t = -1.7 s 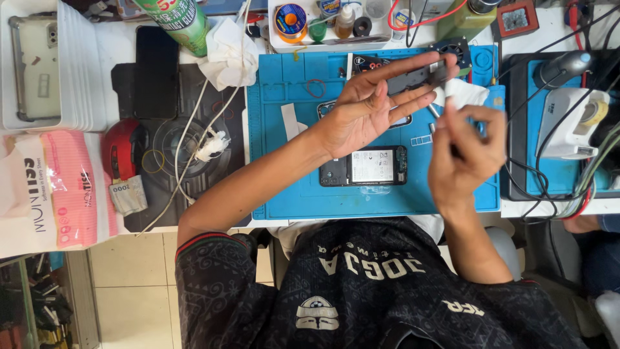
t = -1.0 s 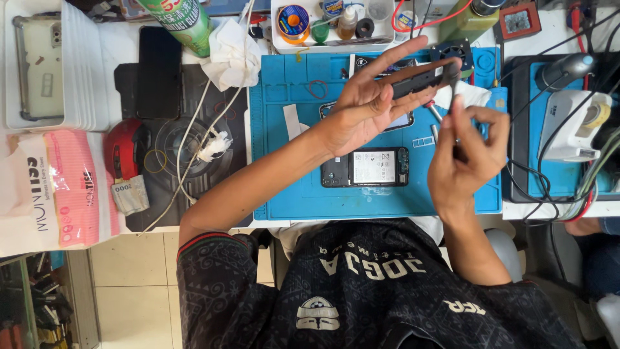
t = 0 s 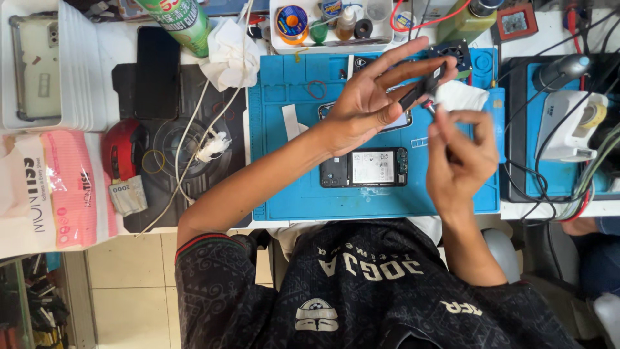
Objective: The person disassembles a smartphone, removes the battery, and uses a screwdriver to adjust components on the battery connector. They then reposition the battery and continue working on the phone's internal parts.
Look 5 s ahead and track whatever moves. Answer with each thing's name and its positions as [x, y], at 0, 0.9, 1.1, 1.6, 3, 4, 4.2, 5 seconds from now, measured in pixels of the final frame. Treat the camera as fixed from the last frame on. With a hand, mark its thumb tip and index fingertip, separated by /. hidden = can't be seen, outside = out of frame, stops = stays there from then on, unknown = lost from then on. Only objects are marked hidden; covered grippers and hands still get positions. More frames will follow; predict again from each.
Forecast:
narrow black phone speaker cover: [420, 87] [419, 83] [420, 81] [423, 92] [381, 150] [374, 148] [371, 149] [401, 159]
black and red cleaning brush: [436, 107] [418, 116] [426, 115] [427, 129] [450, 143] [450, 158] stops
left hand: [400, 112]/[420, 43] [398, 108]/[421, 46] [391, 104]/[419, 47] [397, 108]/[425, 53] [386, 166]/[375, 138] [378, 169]/[372, 138] [373, 172]/[368, 139] [352, 178]/[346, 138]
right hand: [433, 125]/[439, 108] [422, 129]/[427, 115] [429, 123]/[434, 108] [424, 138]/[427, 123] [453, 145]/[446, 129] [324, 267]/[314, 271] [324, 270]/[312, 275] [406, 157]/[406, 133]

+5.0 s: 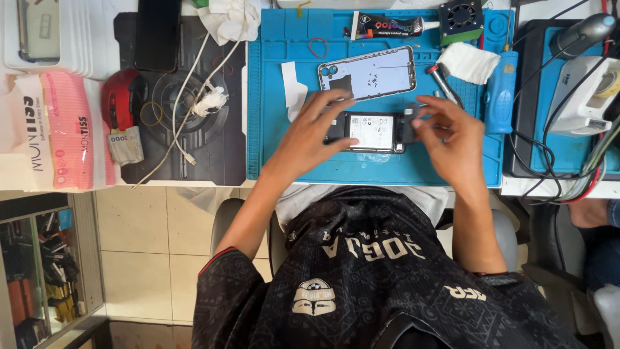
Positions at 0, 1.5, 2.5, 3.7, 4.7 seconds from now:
wide black motherboard cover: [335, 129] hidden [311, 135] [311, 149] [311, 149]
thin antenna cable: hidden hidden [440, 64] [398, 93] [358, 114]
left hand: [358, 144]/[353, 101] [344, 133]/[338, 88] [314, 127]/[303, 115] [391, 98]/[386, 93] [330, 125]/[333, 119]
right hand: [416, 125]/[417, 100] [388, 154]/[393, 117] [444, 49]/[444, 46] [407, 91]/[406, 85] [388, 120]/[386, 114]

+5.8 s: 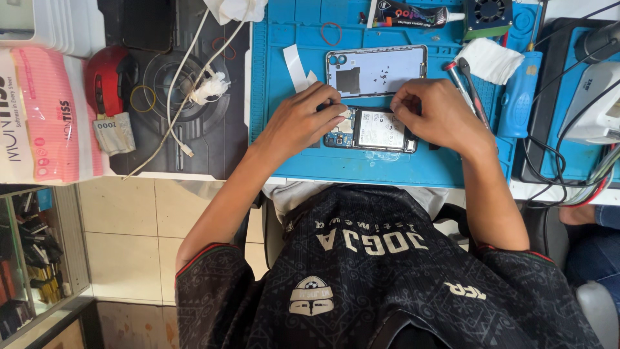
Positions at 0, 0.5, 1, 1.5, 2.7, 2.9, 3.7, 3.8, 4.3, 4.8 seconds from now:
left hand: [342, 121]/[342, 112] [341, 121]/[342, 113] [341, 122]/[341, 113] [342, 122]/[342, 113] [331, 123]/[345, 111] [327, 124]/[345, 111] [341, 126]/[353, 108] [343, 127]/[355, 110] [352, 125]/[358, 110] [365, 130]/[361, 110]
right hand: [397, 110]/[397, 105] [396, 109]/[395, 104] [399, 106]/[397, 101] [396, 109]/[395, 104] [394, 109]/[396, 106] [394, 109]/[396, 106] [401, 114]/[397, 106] [403, 115]/[396, 107] [395, 123]/[375, 110] [401, 122]/[390, 113]

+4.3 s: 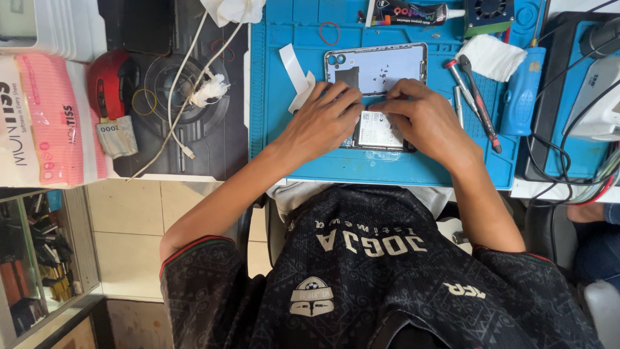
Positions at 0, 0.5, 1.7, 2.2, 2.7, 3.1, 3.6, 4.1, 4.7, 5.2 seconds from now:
thin antenna cable: [368, 110] [376, 110] [412, 114] [420, 124] stops
left hand: [352, 123]/[357, 108] [365, 128]/[361, 108] [398, 157]/[406, 113] [418, 134]/[409, 118] [417, 123]/[408, 115] [417, 124]/[408, 115] [413, 120]/[407, 117] [415, 125]/[407, 116] [414, 132]/[408, 116] [411, 127]/[405, 115]
right hand: [394, 121]/[375, 108] [401, 120]/[390, 111] [443, 127]/[419, 112] [441, 139]/[431, 127] [435, 141]/[427, 129] [434, 144]/[425, 130] [432, 144]/[423, 130] [431, 144]/[423, 129] [431, 141]/[423, 129] [434, 138]/[425, 126]

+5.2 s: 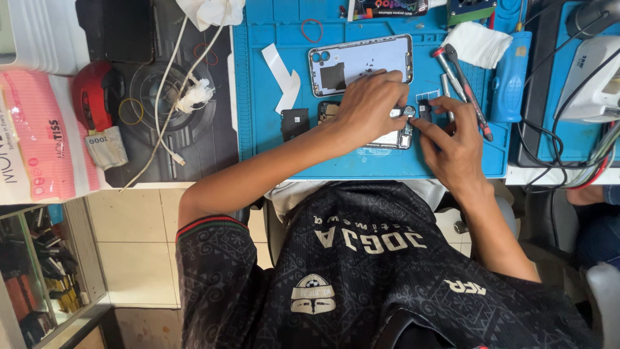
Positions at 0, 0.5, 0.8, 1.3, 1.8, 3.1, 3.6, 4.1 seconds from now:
slim silver metal tool: [448, 96] [448, 96] [448, 96] [448, 96] [448, 96] [457, 85] [456, 88] [464, 82]

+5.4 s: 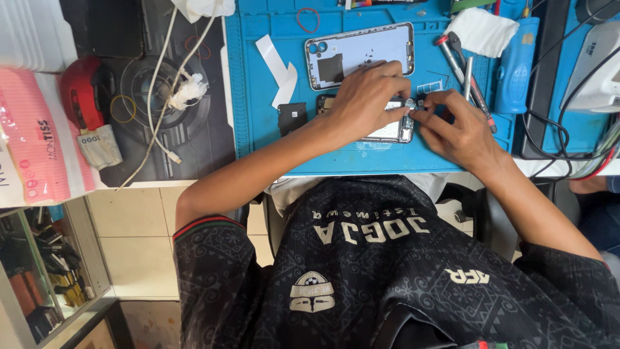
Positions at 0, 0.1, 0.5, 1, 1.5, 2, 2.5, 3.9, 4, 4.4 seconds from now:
left hand: [405, 113]/[399, 100] [405, 114]/[400, 101] [404, 113]/[396, 101] [403, 103]/[396, 99] [402, 99]/[395, 96] stops
right hand: [422, 121]/[415, 113] [422, 121]/[415, 113] [419, 110]/[418, 101] stops

